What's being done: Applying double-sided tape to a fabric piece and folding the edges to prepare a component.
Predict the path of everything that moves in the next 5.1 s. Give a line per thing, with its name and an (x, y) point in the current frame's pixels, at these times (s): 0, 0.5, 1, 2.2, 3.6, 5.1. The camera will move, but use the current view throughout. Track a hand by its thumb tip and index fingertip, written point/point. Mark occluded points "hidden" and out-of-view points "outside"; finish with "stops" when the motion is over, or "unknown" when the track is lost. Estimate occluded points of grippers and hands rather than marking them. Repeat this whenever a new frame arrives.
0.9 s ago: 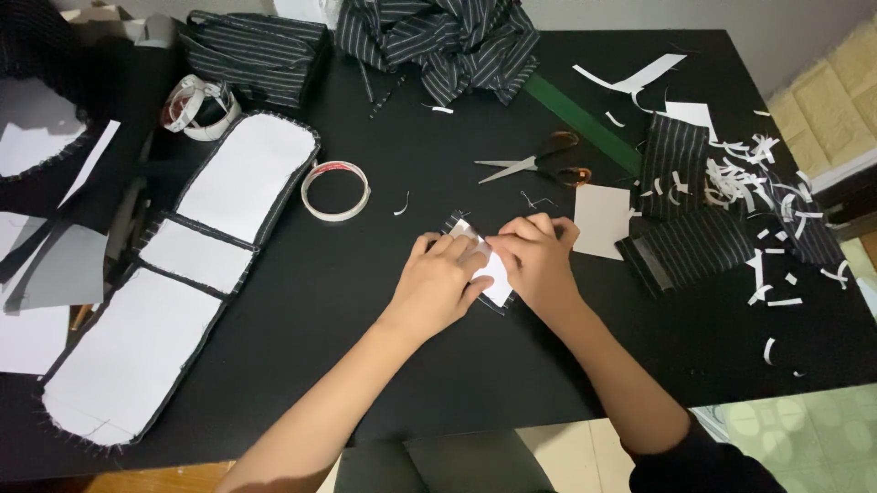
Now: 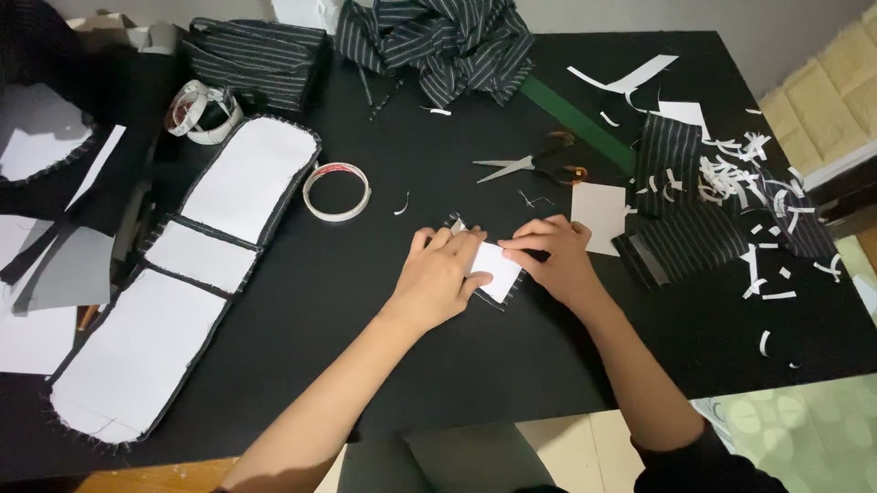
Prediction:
small pinstriped fabric piece with white backing: (486, 266) (485, 265) (486, 266) (468, 256) (458, 252) (458, 254)
left hand: (488, 281)/(484, 237) (486, 279)/(487, 245) (486, 280)/(486, 247) (452, 266)/(481, 253) (451, 217)/(453, 216) (445, 223)/(443, 223)
right hand: (506, 252)/(505, 249) (513, 263)/(506, 258) (521, 273)/(514, 263) (516, 223)/(513, 222) (475, 217)/(469, 216) (481, 237)/(468, 219)

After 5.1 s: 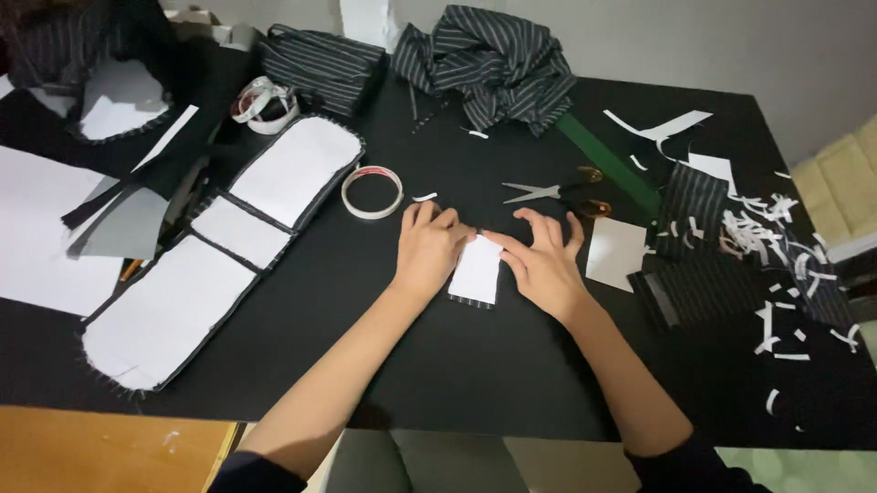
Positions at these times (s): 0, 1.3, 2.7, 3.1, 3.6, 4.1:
small pinstriped fabric piece with white backing: (477, 268) (504, 280) (503, 297) stops
left hand: (469, 238)/(467, 237) (499, 285)/(497, 284) (487, 269)/(484, 272) (486, 265)/(476, 271) (488, 272)/(470, 265) (420, 218)/(441, 239)
right hand: (502, 255)/(491, 236) (566, 210)/(554, 212) (506, 269)/(507, 265) (511, 268)/(526, 269) (512, 270)/(528, 269) (559, 249)/(545, 245)

